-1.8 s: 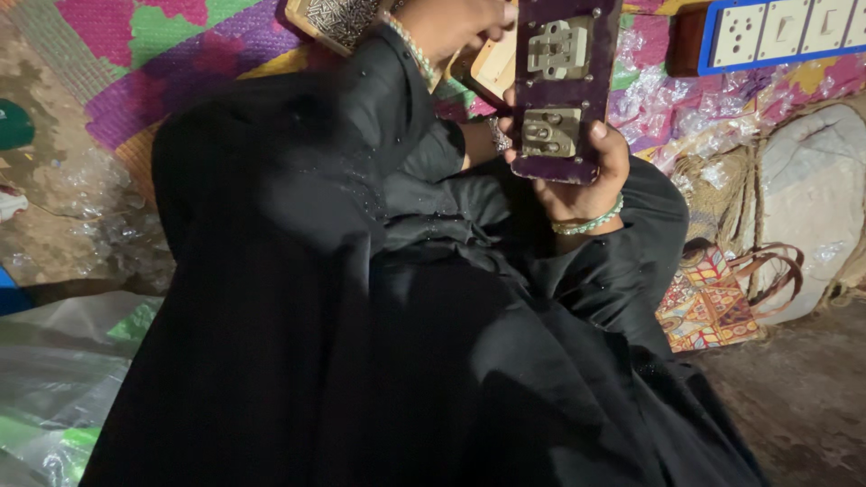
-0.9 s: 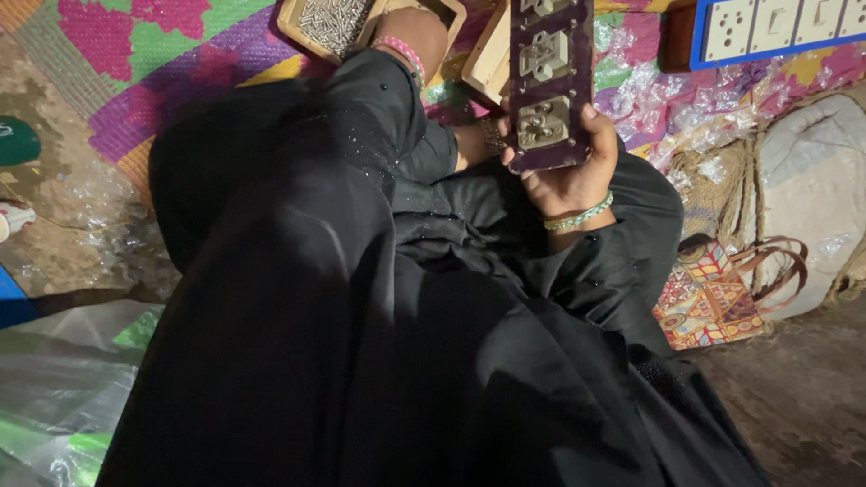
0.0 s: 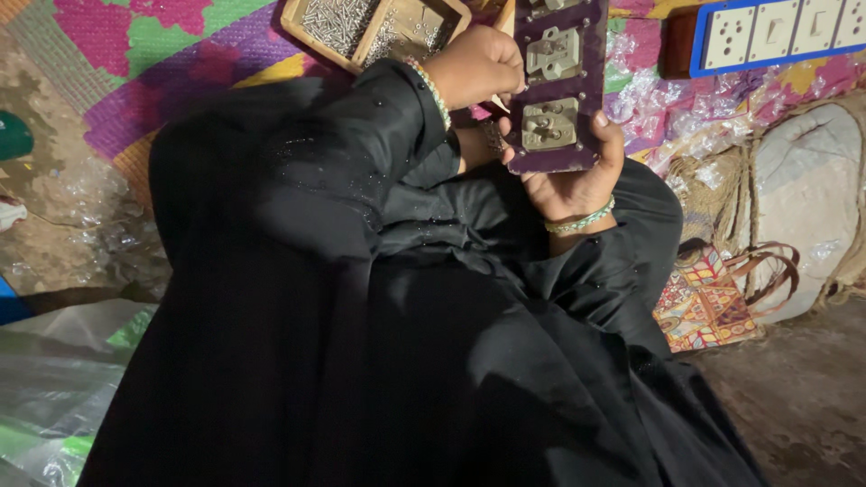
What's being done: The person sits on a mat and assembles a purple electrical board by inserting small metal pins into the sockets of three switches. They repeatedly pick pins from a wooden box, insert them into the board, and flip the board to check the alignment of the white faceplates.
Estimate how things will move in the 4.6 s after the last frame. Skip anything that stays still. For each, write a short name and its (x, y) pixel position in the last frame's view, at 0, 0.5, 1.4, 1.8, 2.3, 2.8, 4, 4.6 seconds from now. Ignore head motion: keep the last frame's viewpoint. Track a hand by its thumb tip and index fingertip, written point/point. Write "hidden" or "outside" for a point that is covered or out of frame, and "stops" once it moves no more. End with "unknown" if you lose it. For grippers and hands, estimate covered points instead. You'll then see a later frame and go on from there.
purple electrical switch board: (558, 68) (549, 77) (531, 129) (524, 127) (513, 127) stops
left hand: (522, 79)/(517, 84) (501, 91)/(495, 95) (469, 155)/(467, 162) (467, 154)/(466, 160) (497, 176)/(492, 175) (497, 193)/(505, 180) (494, 184)/(501, 178) (499, 197)/(513, 190)
right hand: (603, 113)/(542, 85) (584, 138)/(523, 104) (581, 187)/(518, 174) (580, 172)/(511, 164) (573, 166)/(502, 164) stops

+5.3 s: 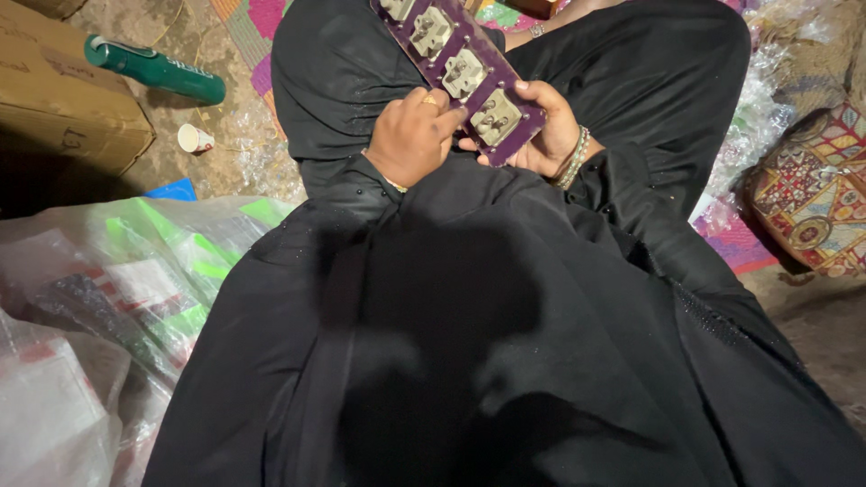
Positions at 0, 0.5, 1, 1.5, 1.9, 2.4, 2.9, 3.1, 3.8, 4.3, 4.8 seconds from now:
purple electrical switch board: (456, 62) (458, 62) (458, 64) (457, 65) (463, 68) (509, 52) (503, 44) (498, 37) outside outside outside
left hand: (454, 128)/(460, 118) (454, 131)/(467, 109) (452, 133)/(469, 107) (447, 132)/(462, 107) (445, 134)/(457, 112) (469, 87)/(471, 78) (484, 84)/(495, 69) (487, 80)/(501, 61) (466, 44)/(503, 9) (405, 29)/outside (395, 15)/outside
right hand: (522, 82)/(467, 96) (524, 82)/(469, 97) (524, 83)/(470, 97) (523, 82)/(468, 98) (529, 85)/(473, 97) (571, 96)/(502, 80) (552, 98)/(494, 79) (531, 94)/(485, 72) (468, 91)/outside (440, 79)/outside (483, 103)/(494, 16)

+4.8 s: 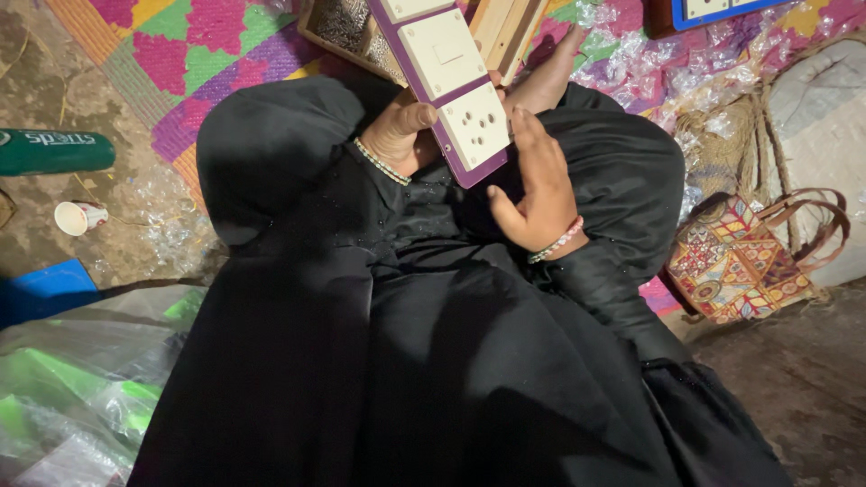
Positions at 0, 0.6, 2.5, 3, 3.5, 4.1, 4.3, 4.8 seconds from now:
purple electrical switch board: (441, 61) (448, 62) (506, 67) (502, 75) (478, 96) (465, 82) (465, 81) (472, 78)
right hand: (493, 189)/(518, 115) (496, 172)/(508, 116) (514, 159)/(508, 148) (508, 170)/(505, 155) (497, 188)/(502, 135) (489, 191)/(496, 148) (488, 191)/(494, 155) (493, 186)/(499, 152)

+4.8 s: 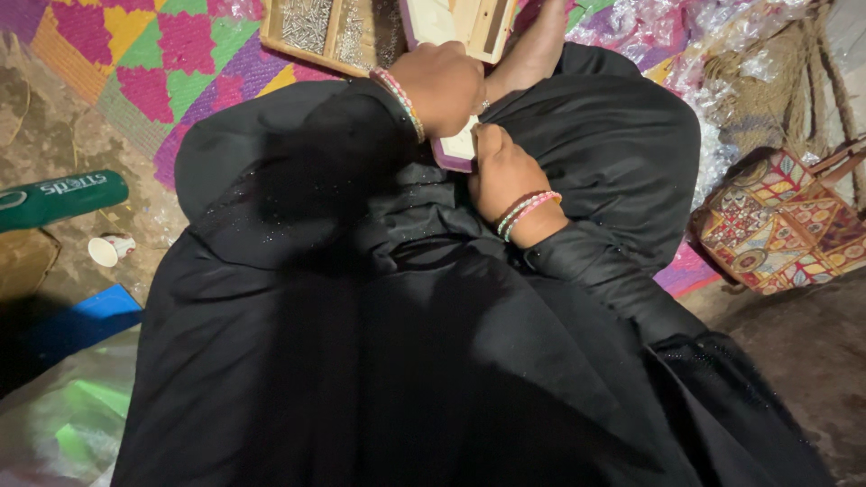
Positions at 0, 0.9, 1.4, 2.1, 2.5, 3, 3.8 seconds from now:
purple electrical switch board: (441, 61) (448, 62) (482, 35) (477, 39) (480, 32) (476, 31) (486, 31)
left hand: (459, 112)/(468, 105) (362, 16)/(353, 18) (385, 19)/(381, 21) (396, 16)/(391, 15) (466, 74)/(463, 70) (477, 79)/(471, 73) (474, 81)/(470, 73)
right hand: (482, 170)/(482, 134) (490, 155)/(475, 107) (508, 134)/(501, 122) (498, 134)/(488, 121) (508, 124)/(497, 111) (513, 118)/(504, 107) (525, 116)/(507, 95)

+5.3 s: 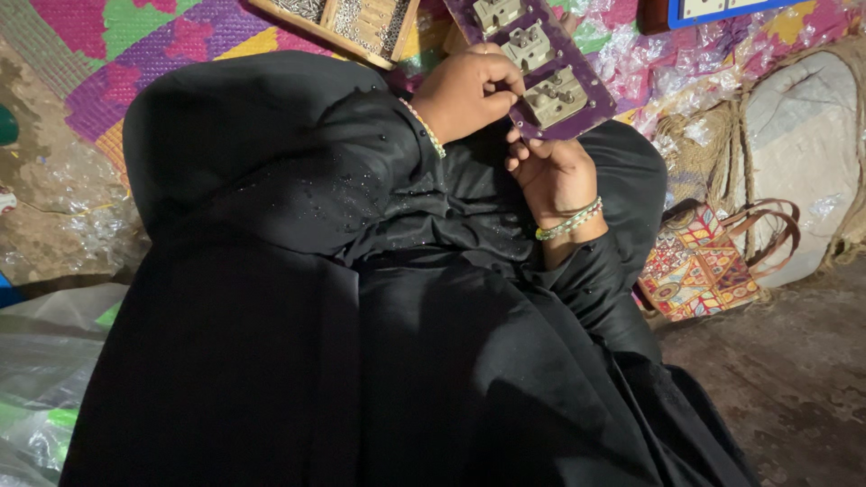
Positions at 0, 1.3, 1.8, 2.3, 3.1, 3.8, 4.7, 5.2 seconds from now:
left hand: (515, 98)/(517, 90) (512, 91)/(512, 81) (509, 90)/(509, 77) (508, 94)/(502, 80) (505, 92)/(506, 100) (507, 95)/(502, 105) unknown
right hand: (538, 139)/(524, 122) (539, 141)/(526, 120) (539, 141)/(526, 124) (539, 144)/(527, 127) (537, 141)/(518, 125) (535, 155)/(526, 141) (538, 146)/(536, 146) (527, 152)/(524, 152)

